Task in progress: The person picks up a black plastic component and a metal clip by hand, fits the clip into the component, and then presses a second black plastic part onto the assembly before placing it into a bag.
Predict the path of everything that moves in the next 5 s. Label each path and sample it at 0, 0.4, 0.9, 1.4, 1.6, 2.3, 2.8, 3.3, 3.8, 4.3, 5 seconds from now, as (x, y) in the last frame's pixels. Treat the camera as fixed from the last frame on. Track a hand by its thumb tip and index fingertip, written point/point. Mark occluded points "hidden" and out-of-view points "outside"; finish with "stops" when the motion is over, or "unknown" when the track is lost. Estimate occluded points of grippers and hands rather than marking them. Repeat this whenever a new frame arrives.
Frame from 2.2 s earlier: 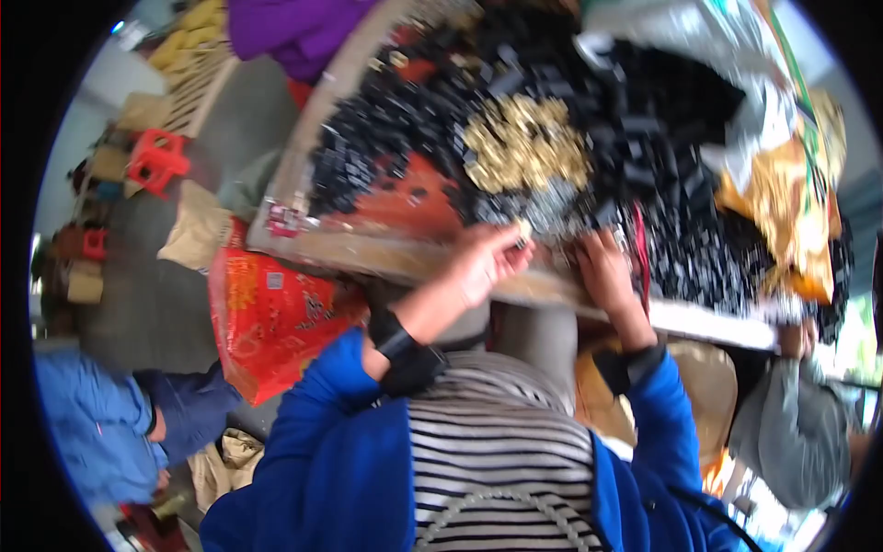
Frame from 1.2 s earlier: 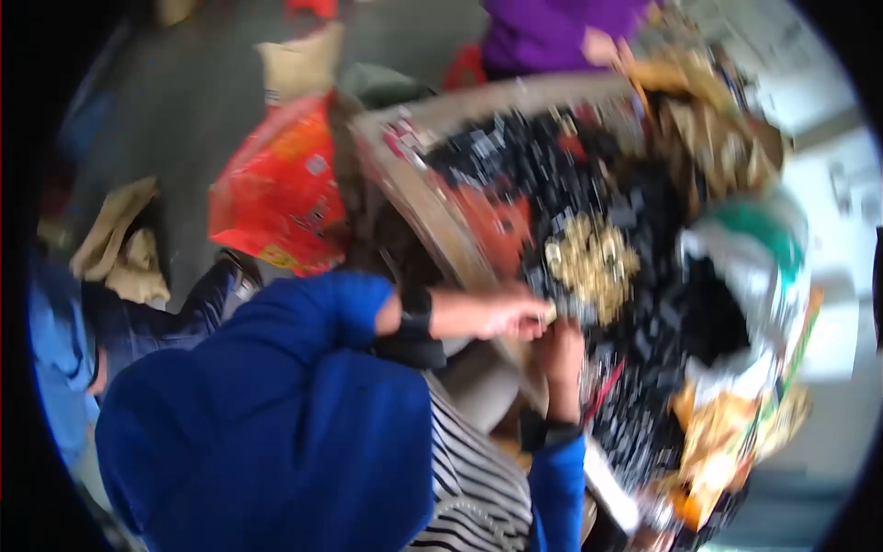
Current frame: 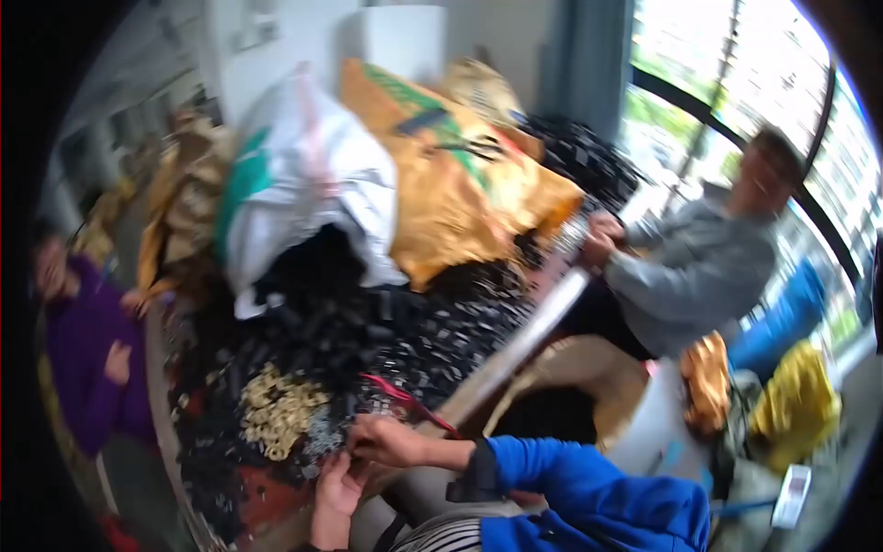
black plastic component with gold clip: (345, 454) (363, 449) (389, 441) (374, 442) (368, 442) (348, 442) (325, 460) (335, 451) (362, 444) (353, 451) (355, 455)
left hand: (350, 454)/(354, 442) (345, 451)/(364, 437) (371, 438)/(387, 428) (352, 440)/(366, 435) (348, 436)/(363, 430) (335, 440)/(347, 438) (315, 462)/(326, 455) (322, 451)/(335, 449) (348, 442)/(360, 438) (339, 448)/(350, 444) (345, 462)/(352, 452)
right hand: (362, 452)/(358, 446) (356, 450)/(360, 439) (382, 463)/(391, 446) (366, 456)/(370, 435) (370, 444)/(373, 421) (422, 358)/(423, 345) (437, 302)/(440, 287) (422, 338)/(441, 331) (399, 400)/(406, 372) (388, 410)/(381, 377) (363, 400)/(359, 372)

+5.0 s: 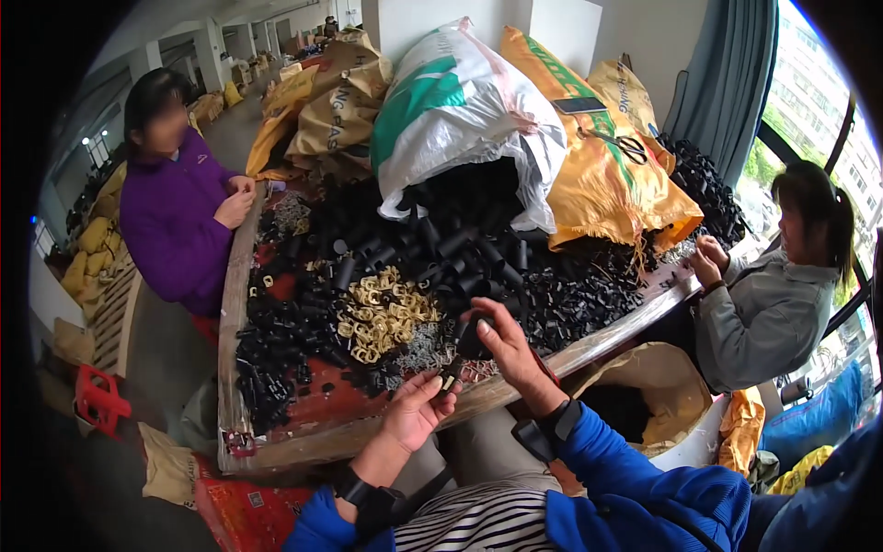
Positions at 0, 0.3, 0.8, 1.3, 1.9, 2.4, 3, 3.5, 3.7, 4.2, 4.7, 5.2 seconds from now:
black plastic component with gold clip: (450, 378) (462, 373) (450, 389) (440, 382) (441, 382) (449, 399) hidden hidden hidden hidden hidden hidden
black cylindrical plastic handle with strap: (473, 337) (458, 338) (473, 371) (487, 378) (464, 380) (471, 395) (467, 385) (462, 384) (466, 382) (471, 402) (471, 386) (638, 408)
left hand: (438, 382)/(447, 375) (445, 378)/(455, 371) (436, 388)/(442, 381) (429, 383)/(439, 377) (441, 384)/(446, 377) (448, 395)/(454, 391) (449, 373)/(454, 370) (450, 376)/(453, 367) (458, 382)/(459, 368) (464, 402)/(463, 385) (460, 374)/(462, 359) (340, 365)/(336, 347)
right hand: (480, 325)/(481, 299) (456, 335)/(444, 316) (472, 371)/(464, 367) (487, 359)/(474, 369) (464, 359)/(453, 356) (472, 364)/(458, 366) (469, 371)/(458, 363) (454, 398)/(440, 356) (465, 393)/(449, 356) (472, 402)/(457, 390) (470, 395)/(454, 364) (637, 408)/(635, 391)

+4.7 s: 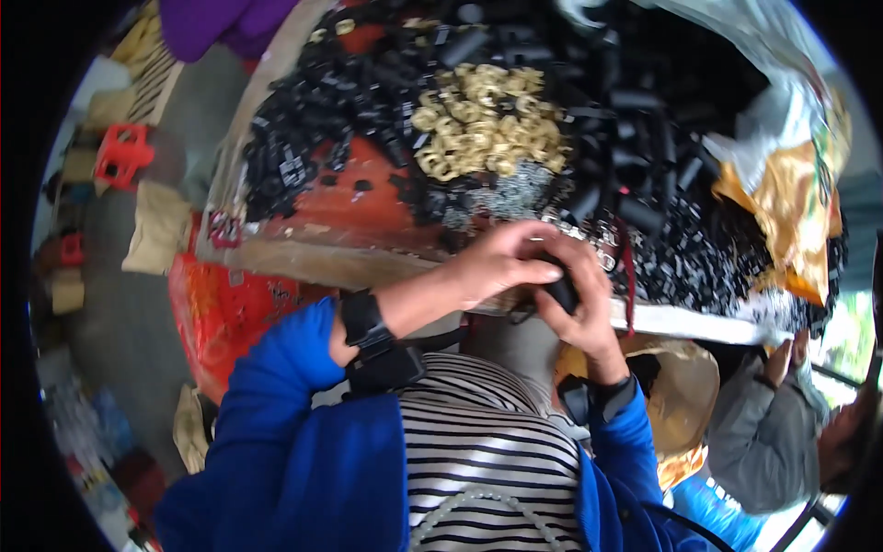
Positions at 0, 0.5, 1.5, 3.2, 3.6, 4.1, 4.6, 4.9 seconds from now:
black cylindrical plastic handle with strap: (557, 286) (662, 405) hidden hidden hidden hidden hidden hidden
black slotted plastic component: hidden (393, 152) (385, 184) (389, 264) (441, 242) (489, 259) (499, 302) (486, 291)
left hand: (555, 265)/(564, 241) (398, 160)/(403, 135) (373, 167)/(395, 181) (414, 271)/(409, 270) (440, 237)/(451, 238) (476, 250)/(493, 252) (489, 308)/(506, 302) (485, 297)/(500, 294)
right hand: (548, 295)/(556, 246) (660, 405)/(672, 388) (472, 240)/(472, 231) (489, 283)/(493, 282) (503, 260)/(505, 257) (496, 274)/(495, 265) (499, 321)/(500, 315) (493, 319)/(496, 307)

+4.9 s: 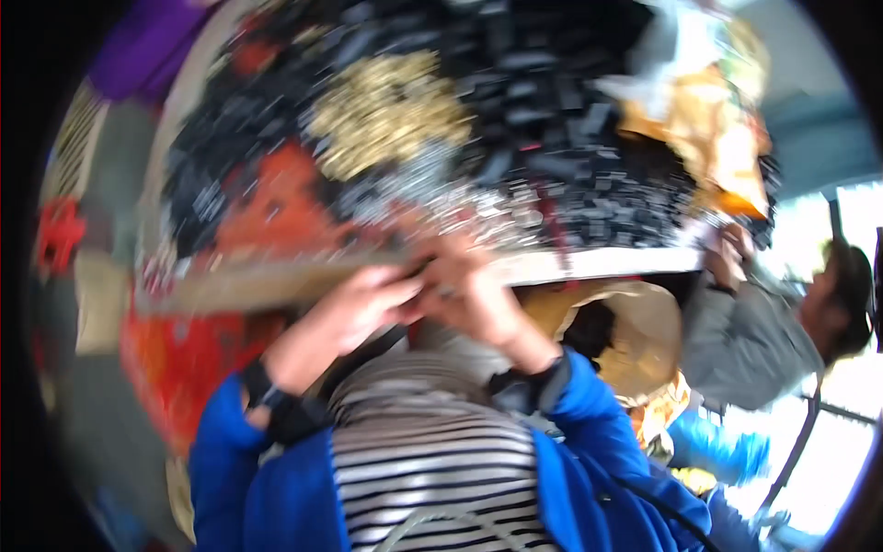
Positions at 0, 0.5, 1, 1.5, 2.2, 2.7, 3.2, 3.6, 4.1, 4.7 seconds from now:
black slotted plastic component: (414, 270) (420, 278) (427, 285) (433, 293) (429, 233) (421, 225) (420, 223) (424, 221) (427, 223) (432, 225)
left hand: (415, 277)/(430, 272) (427, 238)/(439, 238) (421, 290)/(430, 286) (418, 270)/(427, 275) (412, 228)/(425, 231) (407, 226)/(419, 225) (406, 227)/(417, 220) (409, 227)/(422, 220) (412, 227)/(427, 225) (414, 229)/(429, 225)
right hand: (428, 297)/(427, 284) (440, 260)/(436, 238) (434, 313)/(436, 300) (453, 301)/(462, 282) (489, 212)/(498, 208) (487, 205)/(496, 203) (488, 214)/(499, 213) (489, 217)/(503, 215) (496, 216)/(503, 204) (498, 209)/(500, 197)

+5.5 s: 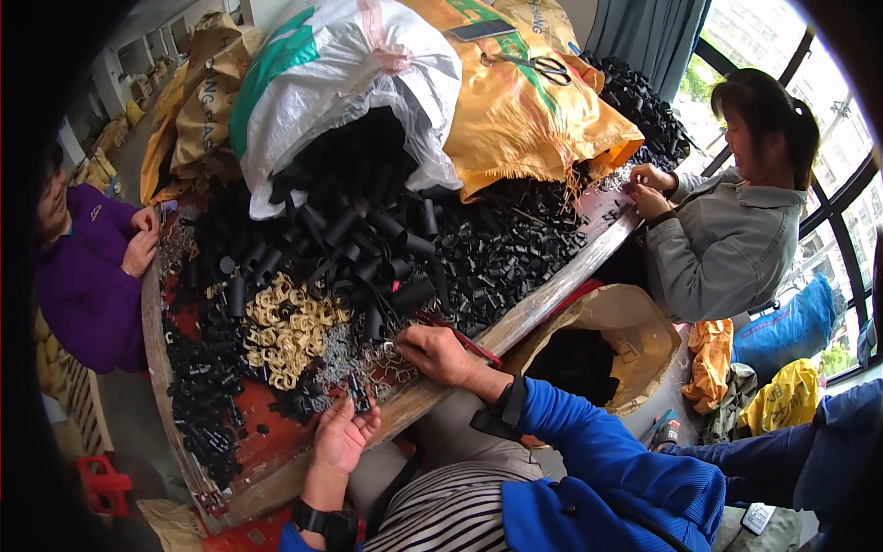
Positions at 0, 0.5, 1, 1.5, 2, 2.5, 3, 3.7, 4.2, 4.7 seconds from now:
black slotted plastic component: (357, 395) (369, 374) (348, 376) (351, 377) (364, 377) (356, 366) (362, 386) (354, 383) (357, 381) (379, 402)
small silver wire clip: hidden (388, 368) (374, 381) hidden hidden hidden (383, 391) (380, 388) (378, 385) (388, 411)
left hand: (346, 401)/(356, 392) (352, 379)/(357, 373) (337, 389)/(345, 381) (348, 392)/(356, 384) (357, 390)/(367, 376) (348, 378)/(359, 372) (348, 396)/(363, 384) (345, 392)/(354, 387) (347, 393)/(361, 382) (366, 410)/(381, 402)
right hand: (402, 349)/(403, 344) (387, 364)/(387, 364) (375, 372)/(373, 373) (372, 412)/(363, 389) (379, 413)/(368, 385) (374, 404)/(363, 371) (389, 396)/(387, 382) (381, 374)/(379, 371) (379, 380)/(384, 379) (388, 407)/(393, 404)

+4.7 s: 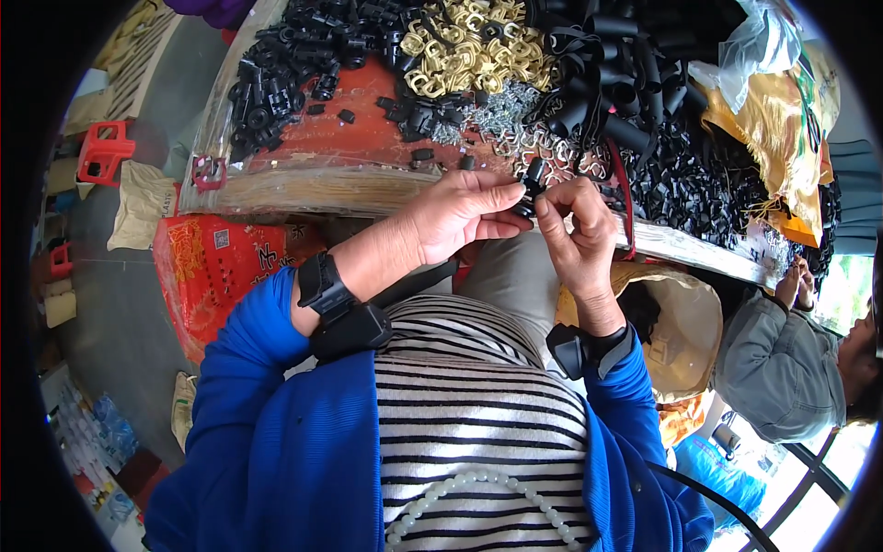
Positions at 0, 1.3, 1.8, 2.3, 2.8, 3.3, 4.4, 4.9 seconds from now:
black slotted plastic component: (530, 189) (392, 125) (397, 112) (452, 133) (529, 171) (507, 155) (428, 127) (478, 140)
gold ring-shaped clip: hidden hidden hidden (527, 119) (531, 179) (513, 159) (432, 129) (480, 147)
left hand: (512, 184)/(529, 191) (378, 133)/(398, 131) (381, 119)/(400, 117) (436, 142)/(452, 141) (512, 165)/(525, 175) (490, 149)/(508, 160) (417, 127)/(435, 132) (470, 145)/(481, 145)
right hand: (539, 202)/(548, 204) (463, 146)/(464, 129) (506, 91)/(516, 81) (529, 120)/(530, 123) (542, 175)/(536, 176) (523, 155)/(523, 159) (489, 171)/(487, 158) (492, 169)/(495, 159)

